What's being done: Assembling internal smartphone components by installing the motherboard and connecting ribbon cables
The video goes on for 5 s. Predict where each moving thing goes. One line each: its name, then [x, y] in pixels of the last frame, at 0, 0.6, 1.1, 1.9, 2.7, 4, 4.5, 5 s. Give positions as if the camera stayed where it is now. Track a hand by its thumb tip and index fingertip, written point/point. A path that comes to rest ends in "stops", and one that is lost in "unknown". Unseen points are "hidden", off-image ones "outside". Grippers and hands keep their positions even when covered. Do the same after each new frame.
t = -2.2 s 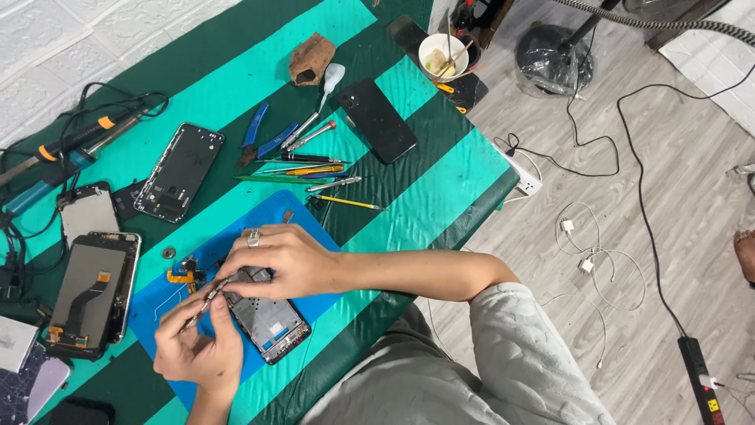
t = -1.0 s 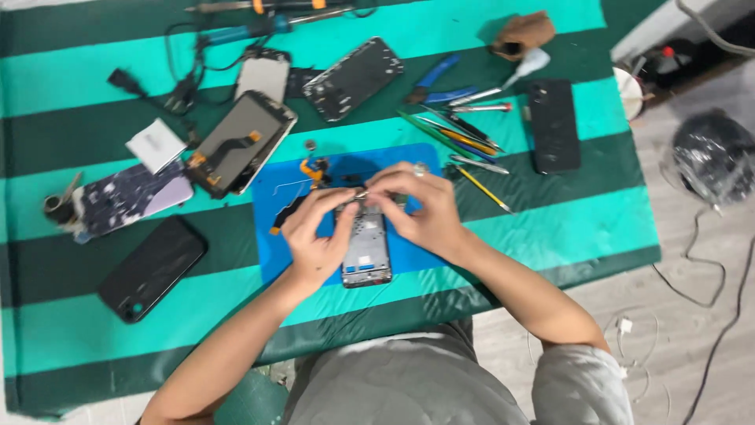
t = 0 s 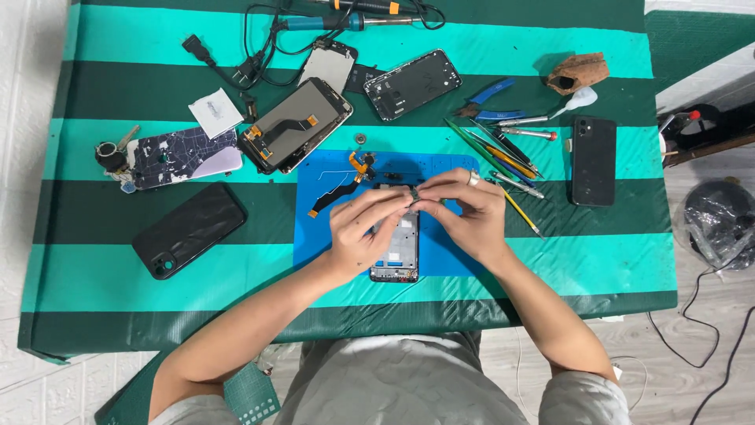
green phone motherboard: [402, 198] [407, 205] [407, 202] [405, 202] [394, 202] [374, 156] [372, 165] [373, 166]
left hand: [404, 203]/[417, 198] [402, 207]/[419, 208] [399, 207]/[415, 206] [400, 208]/[414, 208] [405, 204]/[392, 167] [361, 175]/[366, 176] [353, 175]/[362, 168] [382, 181]/[362, 166]
right hand: [413, 200]/[420, 195] [413, 209]/[421, 206] [414, 207]/[418, 203] [412, 206]/[414, 204] [426, 193]/[429, 188] [487, 126]/[489, 124] [447, 156]/[452, 117] [454, 156]/[437, 147]

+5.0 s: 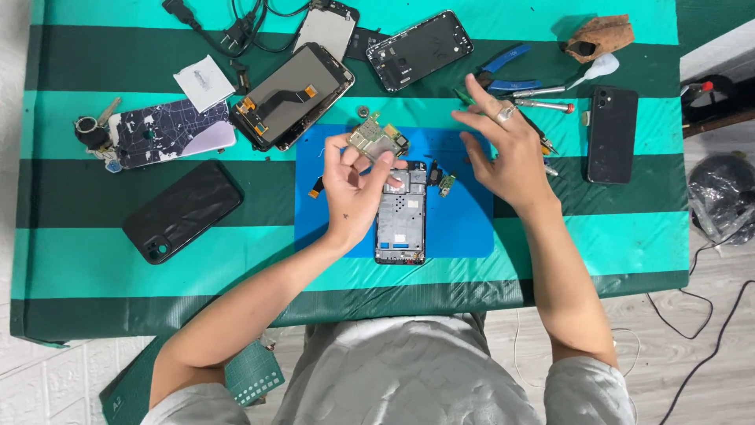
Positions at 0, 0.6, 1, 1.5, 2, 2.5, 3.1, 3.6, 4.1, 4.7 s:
green phone motherboard: [377, 141] [373, 142] [359, 136] [359, 133] [359, 133] [364, 135] [367, 136] [368, 137] [358, 133] [367, 136]
left hand: [388, 157]/[366, 140] [395, 160]/[366, 136] [378, 152]/[352, 130] [372, 151]/[352, 130] [372, 153]/[356, 134] [374, 153]/[361, 134] [375, 158]/[365, 141] [377, 158]/[366, 141] [373, 150]/[357, 132] [378, 156]/[366, 134]
right hand: [468, 130]/[450, 120] [456, 140]/[444, 143] [419, 150]/[417, 149] [409, 151]/[409, 151] [415, 150]/[416, 149] [436, 143]/[430, 140] [434, 186]/[443, 170] [438, 152]/[444, 154] [457, 130]/[447, 131] [428, 155]/[430, 156]

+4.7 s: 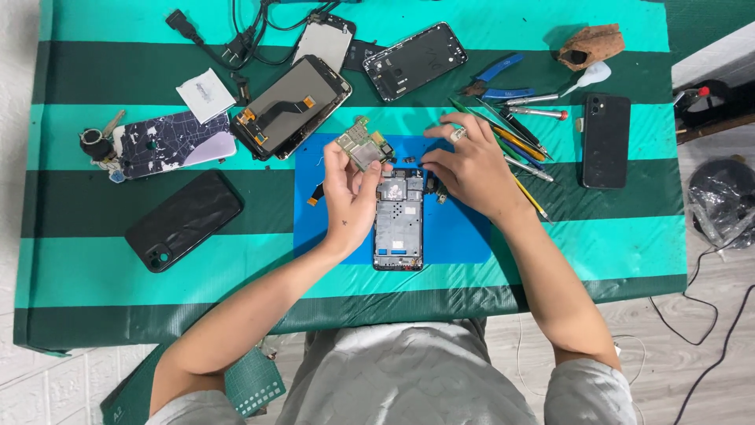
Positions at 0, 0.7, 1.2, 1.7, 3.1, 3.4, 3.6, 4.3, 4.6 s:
green phone motherboard: [365, 145] [369, 147] [372, 151] [375, 154] [394, 172] stops
tiny black camera module: [423, 163] [438, 159] [436, 153] [429, 174] [417, 176] [415, 172] [414, 172] hidden hidden
left hand: [376, 164]/[363, 143] [378, 167]/[367, 145] [380, 169]/[372, 146] [383, 169]/[374, 144] [396, 181]/[392, 156] stops
right hand: [424, 162]/[427, 163] [435, 158]/[435, 166] [436, 162]/[433, 152] [422, 179]/[429, 170] [419, 179]/[421, 167] [418, 173]/[422, 166] [416, 174]/[418, 170] [409, 175]/[416, 175] [407, 178]/[416, 171]

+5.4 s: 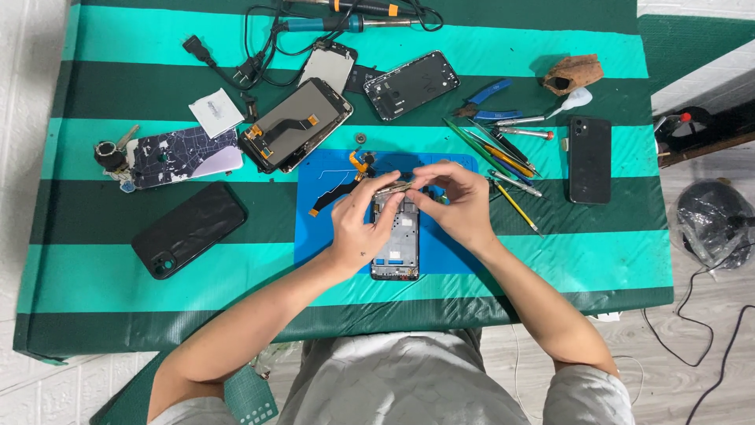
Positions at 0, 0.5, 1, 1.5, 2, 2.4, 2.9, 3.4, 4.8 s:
green phone motherboard: [395, 188] [392, 187] [388, 188] [391, 186] [397, 174] [398, 174] [401, 181] [412, 175] [411, 177]
left hand: [399, 192]/[399, 174] [399, 191]/[392, 168] [397, 185]/[381, 164] [402, 190]/[383, 165] [396, 187]/[392, 181] [400, 184]/[391, 190] [401, 189]/[397, 184] [357, 168]/[364, 144] [388, 192]/[392, 162]
right hand: [405, 192]/[412, 173] [408, 195]/[414, 156] [397, 190]/[403, 171] [403, 193]/[404, 170] [408, 186]/[419, 160] [408, 189]/[422, 168] [411, 184]/[418, 155] [422, 187]/[424, 153] [429, 189]/[426, 147]

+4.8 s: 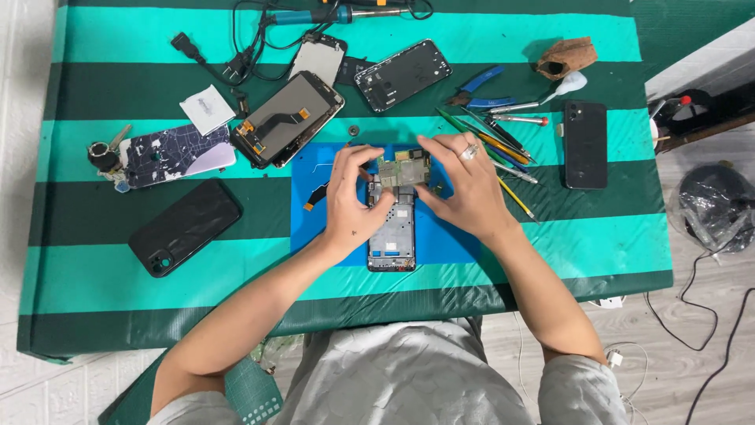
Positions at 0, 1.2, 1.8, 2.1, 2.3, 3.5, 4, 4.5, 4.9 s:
green phone motherboard: [403, 169] [404, 185] [402, 185] [393, 179] [392, 179] [407, 172] [418, 157] [415, 162] [414, 164]
left hand: [382, 185]/[383, 154] [404, 196]/[410, 165] [404, 194]/[411, 170] [394, 187]/[392, 152] [391, 188]/[389, 152] [394, 192]/[385, 140] [388, 210]/[375, 135] [387, 211]/[379, 132] [380, 208]/[386, 140]
right hand: [423, 181]/[417, 138] [407, 188]/[401, 160] [415, 186]/[407, 142] [405, 200]/[395, 155] [403, 191]/[395, 158] [420, 186]/[422, 161] [431, 172]/[433, 148] [429, 177]/[429, 153] [426, 180]/[427, 155]

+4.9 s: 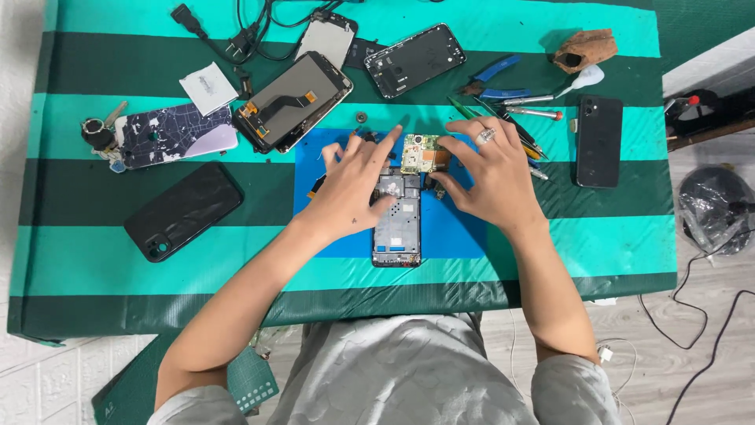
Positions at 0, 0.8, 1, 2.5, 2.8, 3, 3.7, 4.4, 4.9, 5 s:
green phone motherboard: [426, 155] [413, 189] [421, 170] [442, 163] [424, 164] [421, 155] [417, 159] stops
open phone chassis with silver midplate: [396, 217] [397, 217] [388, 211] [396, 173] [400, 171] [402, 173] [407, 183] stops
left hand: [387, 199]/[398, 128] [365, 174]/[364, 131] [367, 169]/[362, 131] [379, 148]/[385, 131] [381, 151]/[388, 136] [381, 160]/[385, 151] [392, 169]/[405, 145] [385, 171]/[403, 145] [384, 178]/[399, 158] [384, 179]/[398, 157]
right hand: [437, 171]/[440, 146] [428, 211]/[417, 187] [432, 196]/[421, 186] [436, 190]/[446, 147] [427, 178]/[440, 150] [426, 171]/[440, 144] [427, 171]/[432, 140] [434, 170]/[438, 145] stops

